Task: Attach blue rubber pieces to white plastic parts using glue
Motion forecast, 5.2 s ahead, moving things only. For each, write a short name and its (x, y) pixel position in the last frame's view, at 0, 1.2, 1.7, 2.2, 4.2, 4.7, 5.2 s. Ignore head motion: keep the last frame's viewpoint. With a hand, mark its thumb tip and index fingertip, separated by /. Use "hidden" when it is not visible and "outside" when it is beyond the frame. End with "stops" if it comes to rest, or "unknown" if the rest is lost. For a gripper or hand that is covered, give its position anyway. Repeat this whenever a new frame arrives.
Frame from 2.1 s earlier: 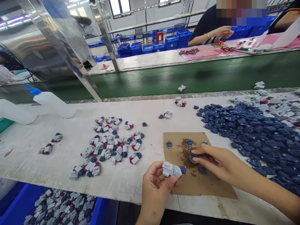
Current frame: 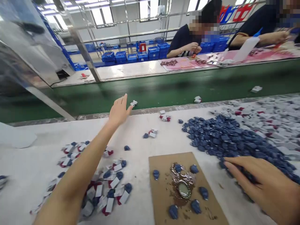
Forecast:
white and red plastic part: (134, 103) (124, 208) outside outside hidden hidden hidden
white and red plastic part: (198, 99) (198, 99) (198, 99) (198, 99) hidden (134, 113) (147, 170)
blue rubber piece: hidden hidden hidden hidden hidden (196, 147) (199, 204)
left hand: (131, 109)/(126, 98) (132, 218)/(130, 189) outside outside (138, 106)/(135, 103) (138, 116)/(140, 112) (161, 199)/(151, 180)
right hand: (231, 169)/(227, 162) (185, 148)/(182, 149) (195, 195)/(180, 187) unknown

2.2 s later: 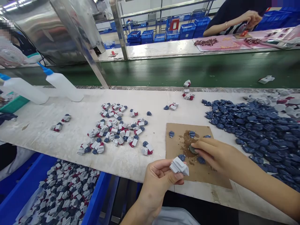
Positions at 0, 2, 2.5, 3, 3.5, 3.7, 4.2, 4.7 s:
white and red plastic part: (187, 83) hidden (161, 83) (171, 127) (169, 167) (173, 163) (180, 169) (175, 166)
blue rubber piece: hidden hidden (216, 115) (206, 150) (193, 148) (195, 148) (192, 166) (185, 165)
left hand: (188, 170)/(181, 162) (163, 81)/(160, 78) (164, 85)/(166, 82) (179, 130)/(171, 125) (169, 163)/(174, 152) (178, 169)/(173, 158) (187, 177)/(181, 166) (180, 171)/(176, 165)

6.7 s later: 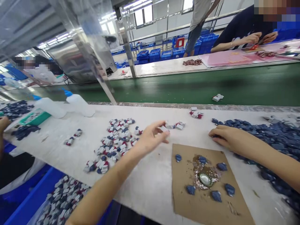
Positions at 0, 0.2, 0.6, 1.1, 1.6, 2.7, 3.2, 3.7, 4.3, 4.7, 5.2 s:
white and red plastic part: (164, 129) (172, 158) (163, 177) (169, 190) (185, 205) hidden hidden hidden hidden hidden hidden
white and red plastic part: (217, 97) (217, 97) (217, 97) (217, 97) (217, 97) (217, 97) (217, 97) (163, 87) (147, 159) (153, 181) (162, 174)
blue rubber piece: hidden (216, 142) (208, 161) (204, 178) (204, 212) hidden hidden hidden hidden hidden hidden
left hand: (168, 131)/(169, 122) (178, 172)/(173, 156) (166, 193)/(163, 176) (175, 202)/(167, 194) outside/(181, 211) (142, 149)/(146, 140) (159, 100)/(155, 90) (162, 95)/(162, 93) (151, 145)/(149, 141) (154, 172)/(156, 164) (165, 178)/(160, 166)
right hand: (212, 135)/(210, 136) (215, 142)/(211, 143) (209, 162)/(199, 155) (204, 177)/(212, 183) (204, 216)/(210, 218) unknown

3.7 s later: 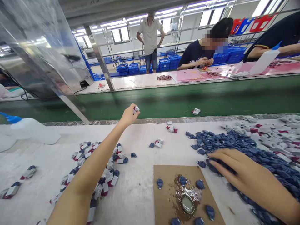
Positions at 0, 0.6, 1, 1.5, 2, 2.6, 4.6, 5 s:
white and red plastic part: (136, 109) outside outside outside outside outside (140, 197) (140, 197)
white and red plastic part: (196, 111) (196, 111) (196, 111) (196, 111) (196, 111) (196, 111) (196, 111) (159, 114)
blue rubber piece: hidden hidden hidden (184, 181) (188, 197) outside (142, 190) (142, 190)
left hand: (139, 112)/(140, 109) (122, 191)/(122, 180) outside/(131, 213) outside/(137, 212) outside/(136, 218) outside/(154, 212) (107, 130)/(103, 120) (128, 113)/(126, 111)
right hand: (213, 163)/(207, 157) (193, 145)/(182, 147) (190, 150)/(186, 155) (189, 196)/(181, 185) (186, 202)/(190, 206) outside unknown

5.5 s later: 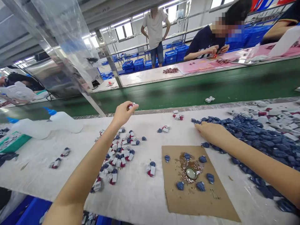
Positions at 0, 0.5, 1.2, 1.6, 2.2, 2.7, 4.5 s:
white and red plastic part: (133, 106) (152, 178) (163, 179) (158, 179) (164, 182) (175, 193) hidden
white and red plastic part: (210, 99) (210, 99) (210, 99) (210, 99) (210, 99) (210, 99) (146, 105)
blue rubber piece: hidden hidden (200, 168) (194, 172) (190, 174) (185, 195) hidden
left hand: (138, 107)/(136, 111) (152, 172)/(153, 169) (165, 182)/(163, 171) (161, 180)/(159, 175) (169, 185)/(163, 179) (180, 199)/(171, 192) (148, 107)/(146, 105)
right hand: (194, 133)/(196, 131) (202, 150)/(198, 156) (195, 170)/(189, 162) (192, 171)/(190, 169) (190, 175)/(194, 181) (184, 197)/(185, 202) (218, 141)/(214, 141)

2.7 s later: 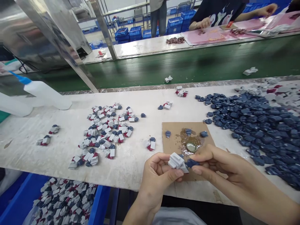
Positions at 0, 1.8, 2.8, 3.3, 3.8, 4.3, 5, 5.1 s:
white and red plastic part: (168, 79) (145, 77) (163, 158) (169, 170) (178, 177) (153, 151) (138, 135) (138, 135)
white and red plastic part: (250, 71) (250, 71) (250, 71) (250, 71) (250, 71) (250, 71) (167, 69) (168, 69)
blue rubber piece: hidden hidden (190, 145) (193, 160) (189, 175) (156, 145) (143, 136) (143, 136)
blue rubber piece: hidden hidden hidden hidden hidden hidden (250, 135) (240, 130)
left hand: (187, 168)/(174, 162) (147, 80)/(145, 78) (169, 159)/(166, 152) (182, 176)/(173, 168) (192, 184)/(180, 174) (156, 152)/(156, 140) (163, 79)/(161, 76) (163, 80)/(160, 78)
right hand: (191, 166)/(190, 170) (225, 114)/(218, 115) (190, 147)/(199, 155) (192, 159)/(192, 162) (187, 175)/(192, 185) (189, 148)/(181, 143) (250, 137)/(239, 132) (243, 131)/(232, 127)

